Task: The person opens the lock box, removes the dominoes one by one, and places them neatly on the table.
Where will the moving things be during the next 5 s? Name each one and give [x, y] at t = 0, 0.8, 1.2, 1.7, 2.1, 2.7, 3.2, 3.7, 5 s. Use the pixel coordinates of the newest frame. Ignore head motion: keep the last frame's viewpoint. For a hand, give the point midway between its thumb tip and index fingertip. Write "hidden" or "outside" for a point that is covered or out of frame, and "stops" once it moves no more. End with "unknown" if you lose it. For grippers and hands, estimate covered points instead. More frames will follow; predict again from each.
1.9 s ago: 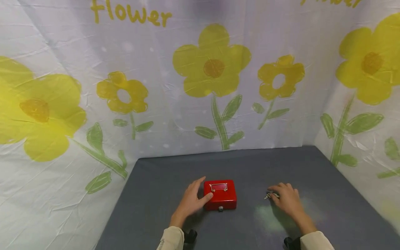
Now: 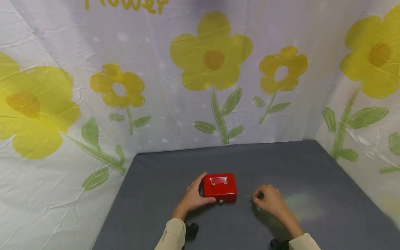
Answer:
small silver keys on a ring: [253, 197] [236, 208] [236, 212] [231, 203] [227, 203] [226, 202] [225, 204] [223, 203] [221, 204]
right hand: [249, 199] [232, 208] [232, 210] [227, 204] [226, 206] [224, 206] [220, 207] [218, 208] [216, 207]

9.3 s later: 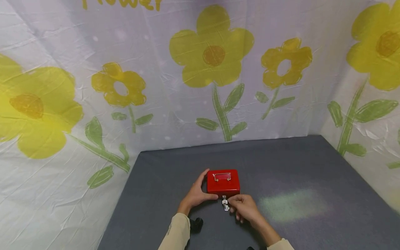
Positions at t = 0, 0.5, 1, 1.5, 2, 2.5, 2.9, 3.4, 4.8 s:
right hand: [224, 201] [236, 185] [228, 182] [227, 182] [228, 182] [228, 181] [228, 180] [228, 181] [228, 176]

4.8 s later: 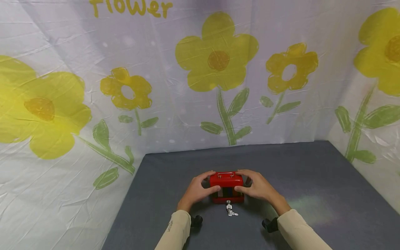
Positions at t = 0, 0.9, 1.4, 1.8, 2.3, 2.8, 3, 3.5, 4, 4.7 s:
left hand: [214, 179] [214, 174] [213, 173] [213, 173] [213, 171] [213, 169] [213, 168] [212, 167] [212, 167] [206, 172]
right hand: [231, 180] [230, 175] [230, 169] [230, 166] [230, 166] [229, 168] [230, 167] [232, 167] [233, 167] [238, 168]

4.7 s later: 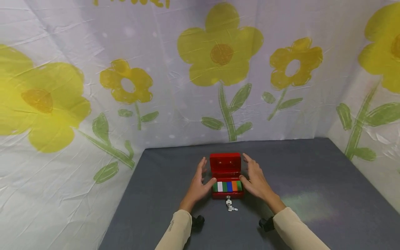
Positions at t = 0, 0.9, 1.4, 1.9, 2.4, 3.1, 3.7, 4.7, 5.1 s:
left hand: [207, 168] [213, 184] stops
right hand: [238, 165] [236, 171] [230, 174] [220, 178] [215, 182] [212, 185] stops

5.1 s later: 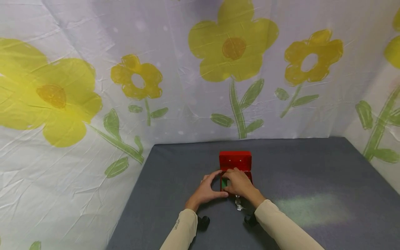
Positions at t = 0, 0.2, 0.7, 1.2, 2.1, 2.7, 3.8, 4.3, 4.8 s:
green domino: [224, 183] [225, 183] [228, 181] [231, 180] [241, 178] [249, 177] [257, 180] [260, 181] [262, 183]
right hand: [219, 184] [220, 183] [222, 181] [226, 180] [235, 177] [242, 176] [250, 178] [253, 180] [256, 181]

